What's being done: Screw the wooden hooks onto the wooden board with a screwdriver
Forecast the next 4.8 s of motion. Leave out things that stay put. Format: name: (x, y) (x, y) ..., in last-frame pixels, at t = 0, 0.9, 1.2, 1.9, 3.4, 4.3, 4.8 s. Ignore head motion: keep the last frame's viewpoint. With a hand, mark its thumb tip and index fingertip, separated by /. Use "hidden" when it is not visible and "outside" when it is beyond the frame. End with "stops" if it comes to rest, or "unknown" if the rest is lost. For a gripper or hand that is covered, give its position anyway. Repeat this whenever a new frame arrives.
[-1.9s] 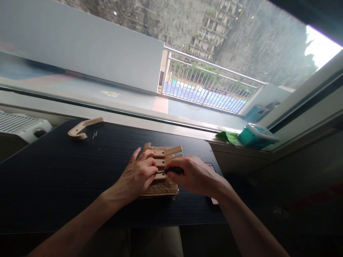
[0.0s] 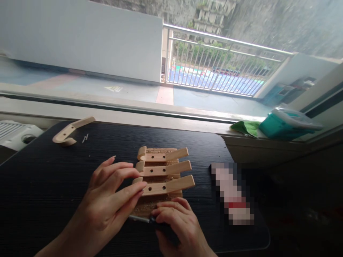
black-handled screwdriver: (156, 224) (176, 224) (192, 207) (171, 193) (152, 183) (149, 188) (146, 184)
left hand: (132, 193)/(145, 188) (152, 188)/(156, 192) (152, 187)/(154, 192) (149, 190)/(152, 195) (146, 190)/(155, 193) (146, 190)/(153, 196) (145, 189)/(156, 190)
right hand: (162, 227)/(156, 225) (181, 230)/(179, 225) (194, 218)/(195, 210) (164, 198)/(167, 193) (153, 191)/(148, 183) (157, 193)/(146, 193) (144, 194)/(144, 186)

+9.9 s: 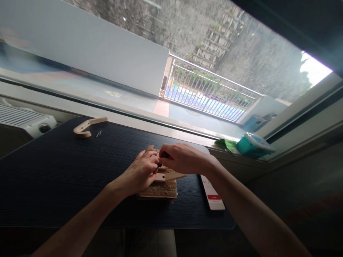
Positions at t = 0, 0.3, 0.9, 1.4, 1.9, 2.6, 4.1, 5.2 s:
left hand: (155, 172)/(159, 175) (155, 171)/(160, 175) (155, 171)/(160, 173) (155, 171)/(160, 174) (153, 171)/(162, 170) (147, 173)/(152, 161) (151, 174)/(154, 173) (148, 178)/(143, 164)
right hand: (163, 159)/(163, 160) (165, 163)/(160, 162) (161, 159)/(163, 161) (161, 158)/(164, 162) (162, 163)/(165, 166) (161, 167)/(160, 166) (161, 165)/(161, 162) (163, 160)/(165, 161)

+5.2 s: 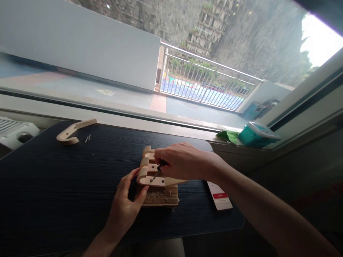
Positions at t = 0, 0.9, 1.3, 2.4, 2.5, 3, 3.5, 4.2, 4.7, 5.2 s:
black-handled screwdriver: (160, 166) (156, 169) (153, 171) (157, 167) (156, 166) (155, 169) (154, 170) (151, 177) (153, 171) (152, 174)
left hand: (145, 185)/(138, 170) (137, 188)/(134, 174) (141, 203)/(148, 190) (150, 182)/(151, 180) stops
right hand: (158, 167)/(161, 167) (152, 173)/(157, 171) (147, 174)/(151, 171) (156, 171)/(158, 168) (155, 169)/(158, 167) (156, 171)/(160, 172) (160, 170)/(157, 171) (155, 171)/(161, 175) (154, 173)/(158, 172) (152, 173)/(157, 172)

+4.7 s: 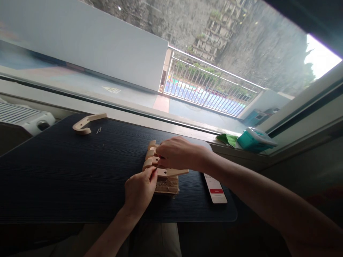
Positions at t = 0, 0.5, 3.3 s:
left hand: (155, 171)/(155, 170) (154, 171)/(155, 169) (149, 175)/(147, 165)
right hand: (162, 160)/(164, 161) (160, 160)/(163, 160) (165, 153)/(167, 157)

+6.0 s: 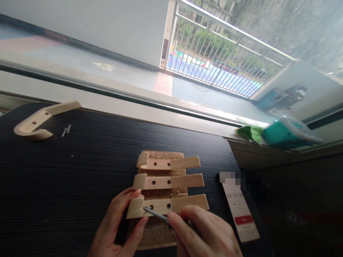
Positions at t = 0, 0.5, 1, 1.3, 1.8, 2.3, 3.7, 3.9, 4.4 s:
black-handled screwdriver: (173, 222) (174, 223) (176, 224) (177, 224) (153, 224) (155, 218) (154, 221) (158, 222) (197, 229)
left hand: (140, 215)/(138, 193) (140, 216)/(138, 194) (140, 215)/(139, 193) (141, 215)/(138, 193) (141, 218)/(138, 194) (140, 218)/(137, 194) outside/(157, 227) outside/(161, 220) (156, 255)/(159, 217)

